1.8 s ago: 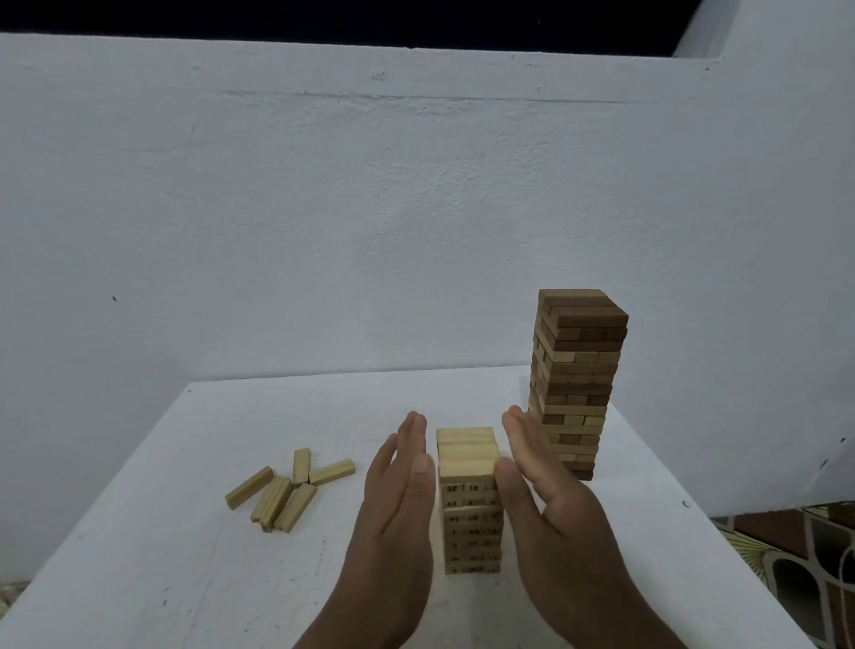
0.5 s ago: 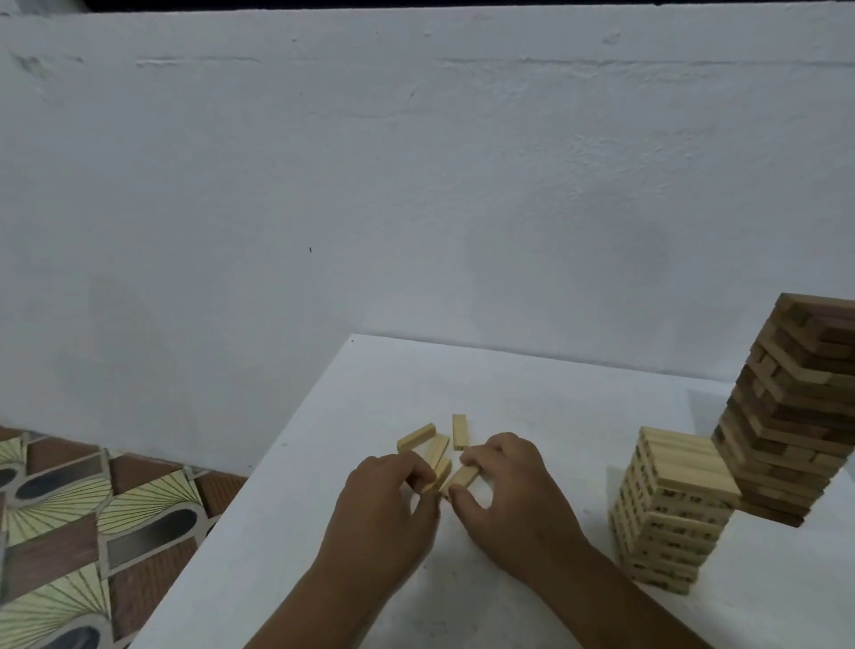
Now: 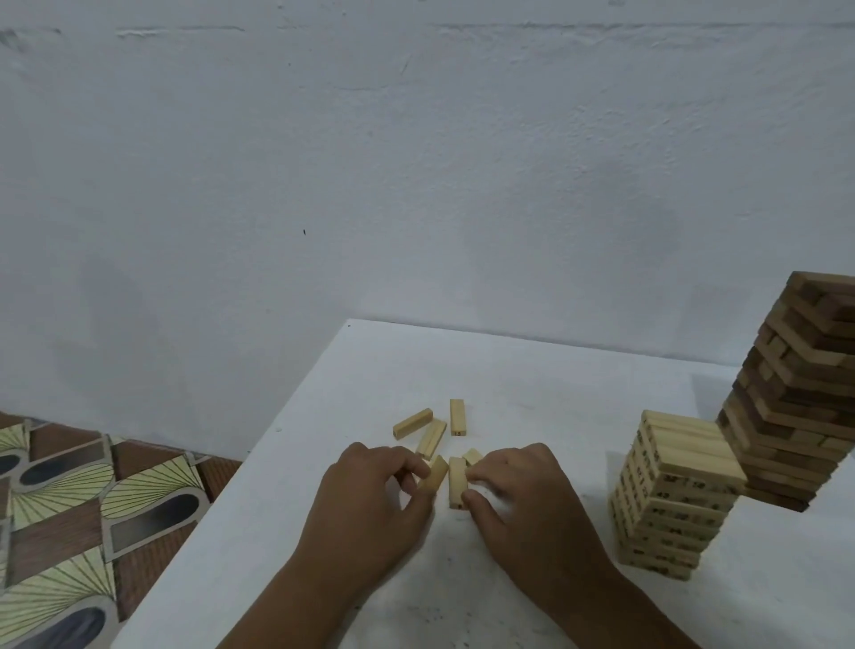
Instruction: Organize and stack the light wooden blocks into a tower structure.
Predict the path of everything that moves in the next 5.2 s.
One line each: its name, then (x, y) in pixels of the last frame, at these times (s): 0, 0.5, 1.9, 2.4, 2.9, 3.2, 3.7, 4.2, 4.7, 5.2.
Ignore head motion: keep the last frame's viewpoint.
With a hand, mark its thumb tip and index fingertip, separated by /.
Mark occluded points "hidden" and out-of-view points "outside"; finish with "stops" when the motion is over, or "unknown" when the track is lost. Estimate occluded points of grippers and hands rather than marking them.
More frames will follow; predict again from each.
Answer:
row of three light wooden blocks: (456, 479) (455, 489) (458, 507) (459, 508) (519, 419) (662, 385) (705, 430) (697, 433) (706, 434) (697, 438)
left hand: (437, 481)/(434, 480) (441, 520)/(442, 491) (460, 541)/(448, 506) (461, 551)/(455, 489) (514, 466)/(486, 376) (666, 424)/(631, 313) (713, 459)/(695, 357) (704, 460)/(690, 356) (698, 446)/(667, 329) (420, 408)/(444, 372)
right hand: (465, 491)/(460, 475) (459, 493)/(454, 491) (450, 531)/(445, 472) (466, 533)/(452, 478) (510, 464)/(536, 381) (669, 432)/(703, 319) (719, 458)/(745, 364) (705, 463)/(730, 373) (721, 458)/(743, 345) (496, 385)/(490, 352)

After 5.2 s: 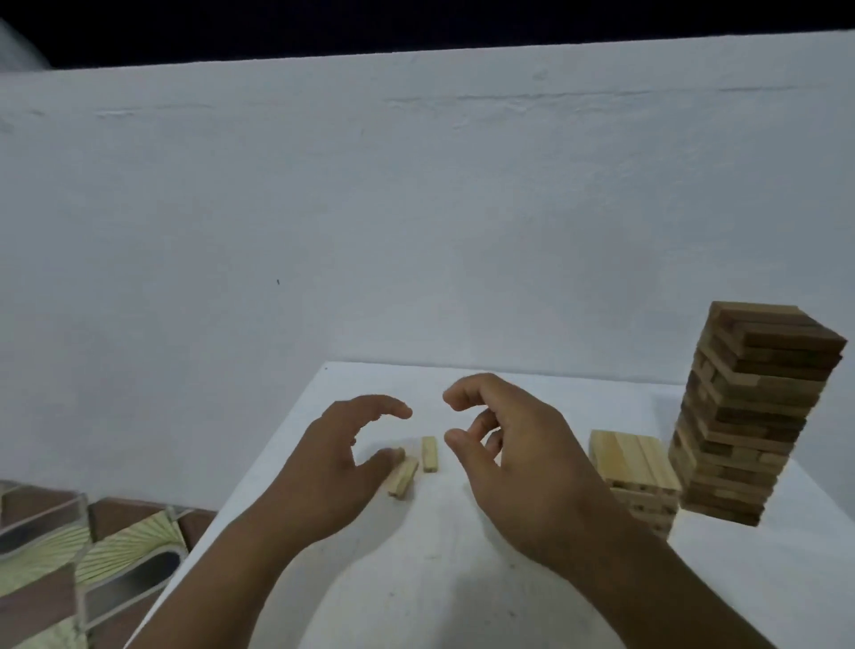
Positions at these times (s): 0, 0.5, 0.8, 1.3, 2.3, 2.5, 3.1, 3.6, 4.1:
row of three light wooden blocks: (403, 472) (403, 474) (405, 478) (407, 493) (427, 525) (427, 530) (430, 527) (432, 436) (586, 359)
left hand: (391, 449)/(411, 413) (369, 486)/(388, 455) (381, 505)/(379, 492) (402, 517)/(390, 497) (413, 535)/(420, 510) (408, 552)/(410, 531) (413, 555)/(409, 524) (418, 461)/(383, 418) (562, 390)/(504, 333)
right hand: (452, 427)/(445, 396) (408, 487)/(404, 448) (414, 493)/(409, 485) (419, 510)/(409, 508) (413, 559)/(440, 546) (430, 565)/(441, 527) (444, 554)/(446, 518) (463, 460)/(461, 430) (620, 392)/(646, 338)

